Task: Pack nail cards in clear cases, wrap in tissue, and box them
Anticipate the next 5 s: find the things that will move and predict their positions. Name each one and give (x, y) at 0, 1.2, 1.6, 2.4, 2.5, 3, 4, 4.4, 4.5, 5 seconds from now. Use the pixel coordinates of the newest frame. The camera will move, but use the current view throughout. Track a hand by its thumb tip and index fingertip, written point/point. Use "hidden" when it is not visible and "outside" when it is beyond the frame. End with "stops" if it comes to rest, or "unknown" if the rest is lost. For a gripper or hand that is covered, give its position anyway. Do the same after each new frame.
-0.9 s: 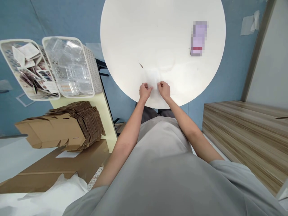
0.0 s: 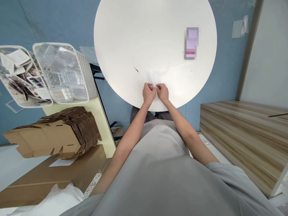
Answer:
white tissue-wrapped packet: (154, 81) (153, 81) (158, 83) (159, 83) (160, 82) (160, 83) (151, 81) (125, 63) (125, 62) (122, 64)
left hand: (156, 88)/(152, 85) (153, 90)/(150, 88) (158, 90)/(158, 87) (157, 90)/(156, 87) (161, 89)/(159, 87) (154, 90)/(153, 87) (149, 87)/(147, 84) (125, 74)/(122, 68) (125, 72)/(121, 67) (122, 79)/(119, 74)
right hand: (158, 86)/(156, 86) (156, 90)/(155, 90) (162, 88)/(161, 90) (161, 89)/(159, 88) (164, 87)/(162, 87) (163, 89)/(162, 89) (155, 80)/(154, 86) (132, 70)/(132, 68) stops

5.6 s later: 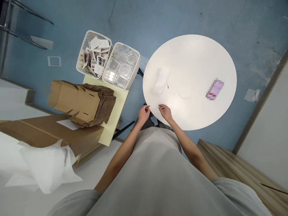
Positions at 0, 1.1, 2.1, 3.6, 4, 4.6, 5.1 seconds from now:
clear hinged plastic case: hidden (145, 79) (145, 79) (145, 79) (145, 79) (145, 79) (145, 85)
left hand: (149, 109)/(150, 107) (133, 134)/(135, 131) (146, 150)/(148, 145) (137, 123)/(138, 120) (140, 107)/(140, 105) (141, 94)/(141, 92) (141, 97)/(141, 95)
right hand: (159, 106)/(158, 106) (148, 130)/(150, 126) (154, 142)/(153, 139) (144, 115)/(145, 113) (146, 103)/(147, 102) (146, 89)/(145, 86) (144, 90)/(144, 89)

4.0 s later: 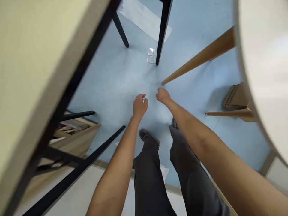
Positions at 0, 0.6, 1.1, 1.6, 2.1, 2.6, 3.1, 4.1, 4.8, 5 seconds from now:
clear hinged plastic case: (151, 56) (151, 56) (150, 65) (158, 76) (255, 203) hidden hidden hidden hidden hidden
left hand: (145, 98)/(146, 94) (143, 78)/(144, 75) (142, 84)/(144, 81) (140, 102)/(143, 102) unknown
right hand: (157, 94)/(157, 91) (153, 70)/(151, 67) (150, 72)/(148, 71) (146, 93)/(143, 92) unknown

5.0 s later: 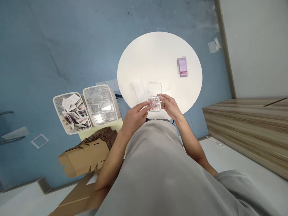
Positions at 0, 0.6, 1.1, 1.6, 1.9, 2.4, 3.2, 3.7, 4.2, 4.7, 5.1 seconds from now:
clear hinged plastic case: (154, 97) (156, 99) (155, 106) (151, 105) (152, 102) (164, 104) (167, 106) stops
nail card with pink nails: (153, 103) (156, 107) (155, 108) (151, 105) (152, 102) (164, 104) (167, 106) stops
left hand: (145, 109)/(153, 107) (156, 112)/(148, 96) (143, 103)/(149, 99) (152, 110)/(145, 98) (147, 107)/(141, 99) (139, 118)/(136, 115) outside outside outside outside outside
right hand: (159, 96)/(157, 96) (161, 98)/(158, 97) (162, 100)/(158, 98) (152, 109)/(156, 99) (153, 106)/(158, 103) (164, 105)/(169, 103) (136, 142)/(136, 135) outside/(120, 210) outside outside (161, 189)/(161, 172)

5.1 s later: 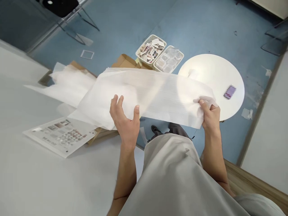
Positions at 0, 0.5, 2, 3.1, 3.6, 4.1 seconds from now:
white tissue strip: (166, 98) (195, 100) (198, 86) (181, 101) (165, 108) (155, 122)
long white tissue sheet: (97, 96) (110, 94) (108, 98) (93, 99) (87, 98) (87, 97)
left hand: (137, 106)/(124, 94) (153, 88)/(138, 87) (149, 99)/(138, 83) (142, 89)/(139, 92) (145, 94)/(142, 99) (144, 97)/(141, 103)
right hand: (200, 99)/(199, 100) (230, 100)/(224, 104) (229, 78)/(227, 80) unknown

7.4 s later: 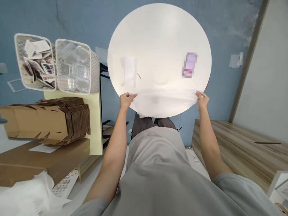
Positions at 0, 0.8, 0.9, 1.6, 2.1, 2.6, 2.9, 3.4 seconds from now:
clear hinged plastic case: (155, 100) (155, 100) (155, 100) (153, 101) (134, 100) (153, 98) (152, 99) (151, 99)
nail card with pink nails: hidden hidden hidden hidden (134, 100) (154, 98) (152, 99) (151, 99)
white tissue strip: (164, 101) (168, 98) (168, 99) (172, 93) (168, 97) (168, 97) (171, 98) (168, 98)
left hand: (137, 94)/(131, 98) (142, 92)/(142, 93) (142, 91)/(141, 93) (153, 103)/(152, 101) (135, 100)/(132, 103) (153, 98)/(150, 99) (147, 100)/(143, 99) (144, 100)/(142, 99)
right hand: (196, 91)/(196, 92) (200, 92)/(199, 95) (202, 91)/(202, 93) (160, 99)/(159, 98) (166, 99)/(170, 92) (164, 102)/(169, 94) (153, 103)/(151, 95) (154, 103)/(151, 95)

